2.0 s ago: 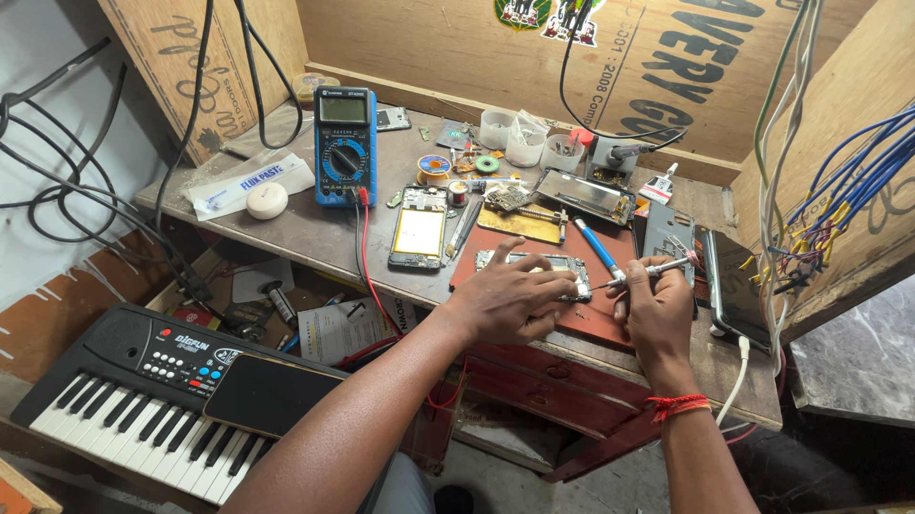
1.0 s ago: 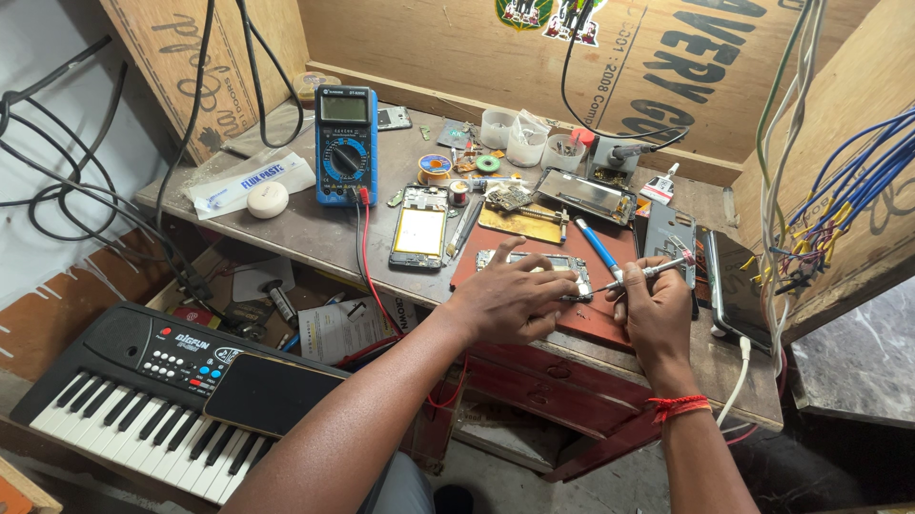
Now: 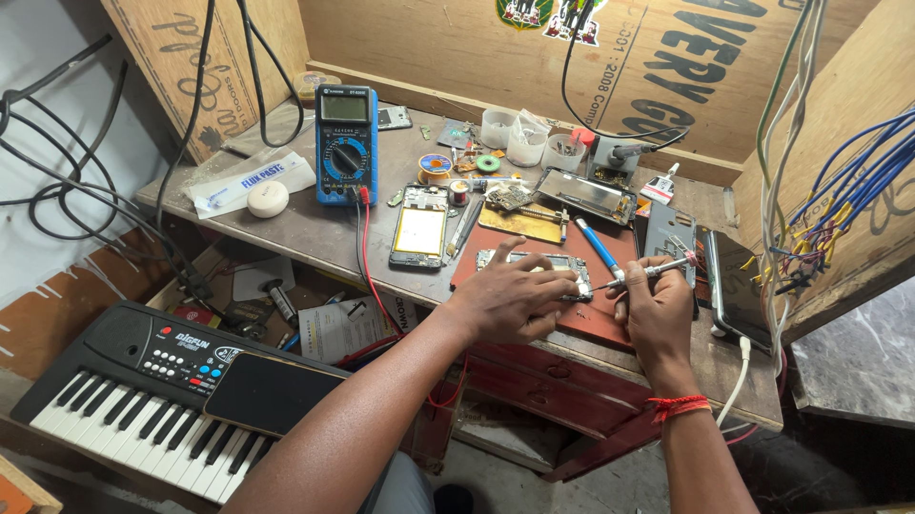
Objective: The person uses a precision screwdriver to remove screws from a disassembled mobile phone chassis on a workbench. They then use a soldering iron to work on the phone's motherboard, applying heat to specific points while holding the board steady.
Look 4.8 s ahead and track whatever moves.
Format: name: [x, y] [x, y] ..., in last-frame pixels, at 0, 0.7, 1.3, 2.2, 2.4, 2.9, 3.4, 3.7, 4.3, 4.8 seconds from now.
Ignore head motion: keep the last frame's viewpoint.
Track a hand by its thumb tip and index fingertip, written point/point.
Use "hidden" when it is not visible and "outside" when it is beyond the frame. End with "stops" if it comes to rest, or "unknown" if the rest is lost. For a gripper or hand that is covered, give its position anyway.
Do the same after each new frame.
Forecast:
silver precision screwdriver with red cap: [646, 273] [644, 273] [644, 273] [649, 275] [648, 274] [642, 274] [639, 275] [635, 273] [617, 264] [605, 259]
right hand: [633, 262]/[631, 272] [630, 262]/[625, 273] [629, 262]/[626, 273] [636, 263]/[634, 271] [634, 263]/[632, 272] [626, 264]/[625, 274] [620, 267]/[622, 277] [611, 270]/[617, 279] [595, 275]/[612, 267] [586, 274]/[592, 249]

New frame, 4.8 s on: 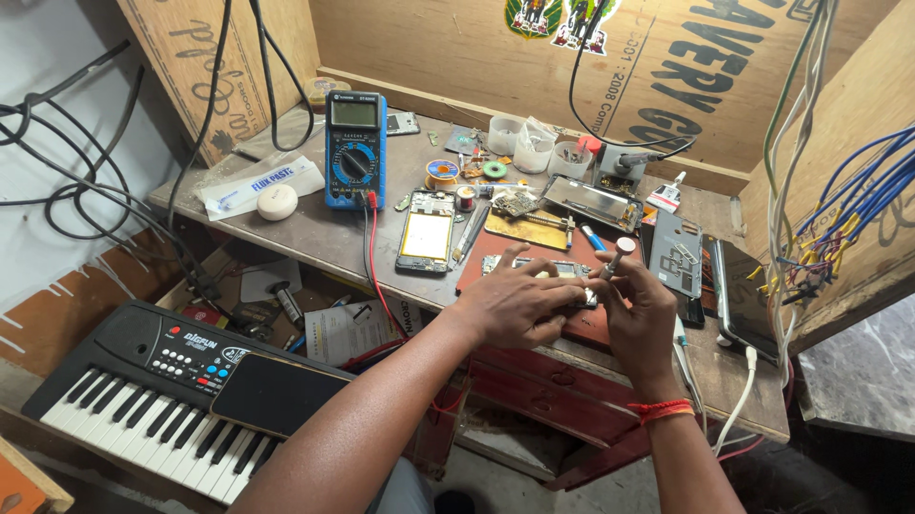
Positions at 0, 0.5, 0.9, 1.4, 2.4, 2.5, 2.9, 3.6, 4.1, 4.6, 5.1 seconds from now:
silver precision screwdriver with red cap: [610, 267] [611, 268] [614, 268] [616, 270] [615, 272] [615, 271] [618, 273] [617, 272] [636, 270] [628, 273] [636, 273]
right hand: [591, 281]/[598, 256] [596, 276]/[607, 269] [592, 277]/[633, 237] [610, 276]/[640, 244] [608, 280]/[637, 244] [605, 279]/[637, 243] [602, 279]/[639, 244] [609, 278]/[640, 242] [625, 272]/[667, 235] [618, 271]/[655, 232] [627, 272]/[667, 234]

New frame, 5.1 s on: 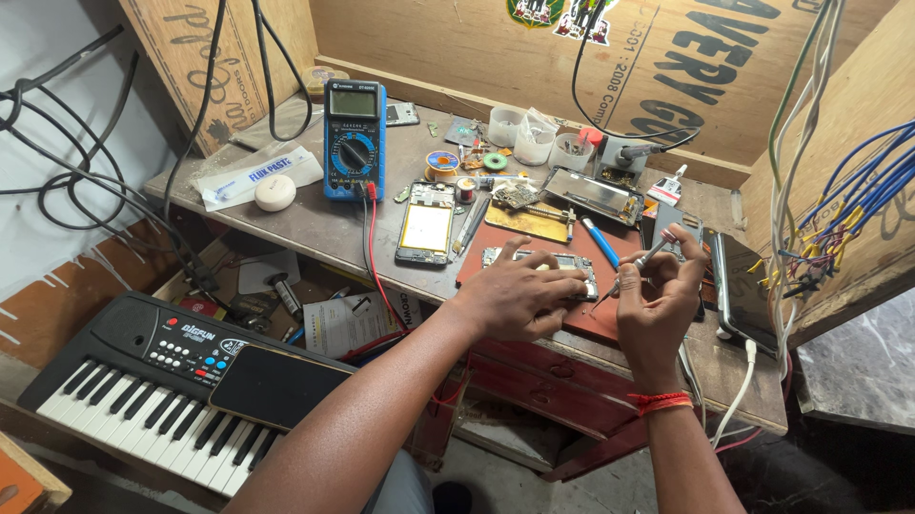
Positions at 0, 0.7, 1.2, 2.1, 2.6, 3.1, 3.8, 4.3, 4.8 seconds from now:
silver precision screwdriver with red cap: [636, 266] [653, 262] [654, 264] [653, 264] [652, 264] [637, 253] [615, 244] stops
right hand: [627, 265]/[668, 227] [643, 258]/[698, 237] [646, 262]/[698, 242] [645, 261]/[696, 244] [646, 262]/[694, 242] [629, 257]/[673, 220] [612, 242]/[628, 206] [605, 242]/[629, 208] [594, 242]/[620, 203]

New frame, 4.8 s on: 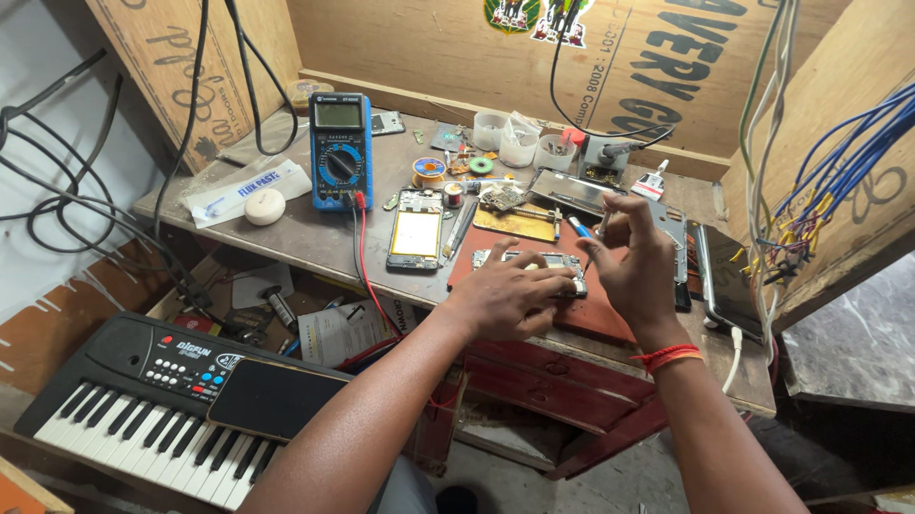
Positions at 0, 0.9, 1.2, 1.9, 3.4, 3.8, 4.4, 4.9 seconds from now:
silver precision screwdriver with red cap: [598, 238] [595, 240] [598, 240] [601, 243] [618, 262] [626, 260] [636, 253] [633, 251]
right hand: [582, 239]/[605, 200] [593, 238]/[601, 206] [587, 235]/[605, 203] [588, 255]/[615, 207] [607, 265]/[648, 224] [613, 264]/[657, 223] [624, 255]/[677, 222] [625, 253]/[678, 223]

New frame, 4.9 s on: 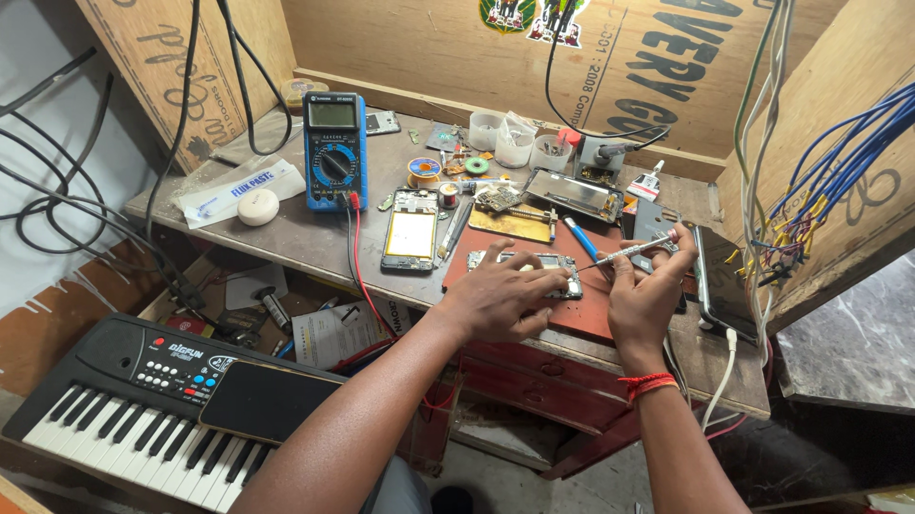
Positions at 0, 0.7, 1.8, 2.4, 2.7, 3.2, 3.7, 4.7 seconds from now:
silver precision screwdriver with red cap: [629, 251] [629, 251] [630, 252] [626, 247] [623, 247] [599, 243] [594, 229] [590, 228]
left hand: [547, 318]/[564, 278] [545, 314]/[561, 257] [550, 317]/[566, 266] [550, 316]/[557, 266] [552, 317]/[555, 271] [551, 315]/[549, 280] stops
right hand: [621, 254]/[673, 223] [619, 254]/[671, 225] [625, 254]/[677, 227] [616, 252]/[670, 217] [614, 252]/[661, 217] [612, 241]/[623, 204] [587, 224]/[603, 194] [581, 225]/[597, 190]

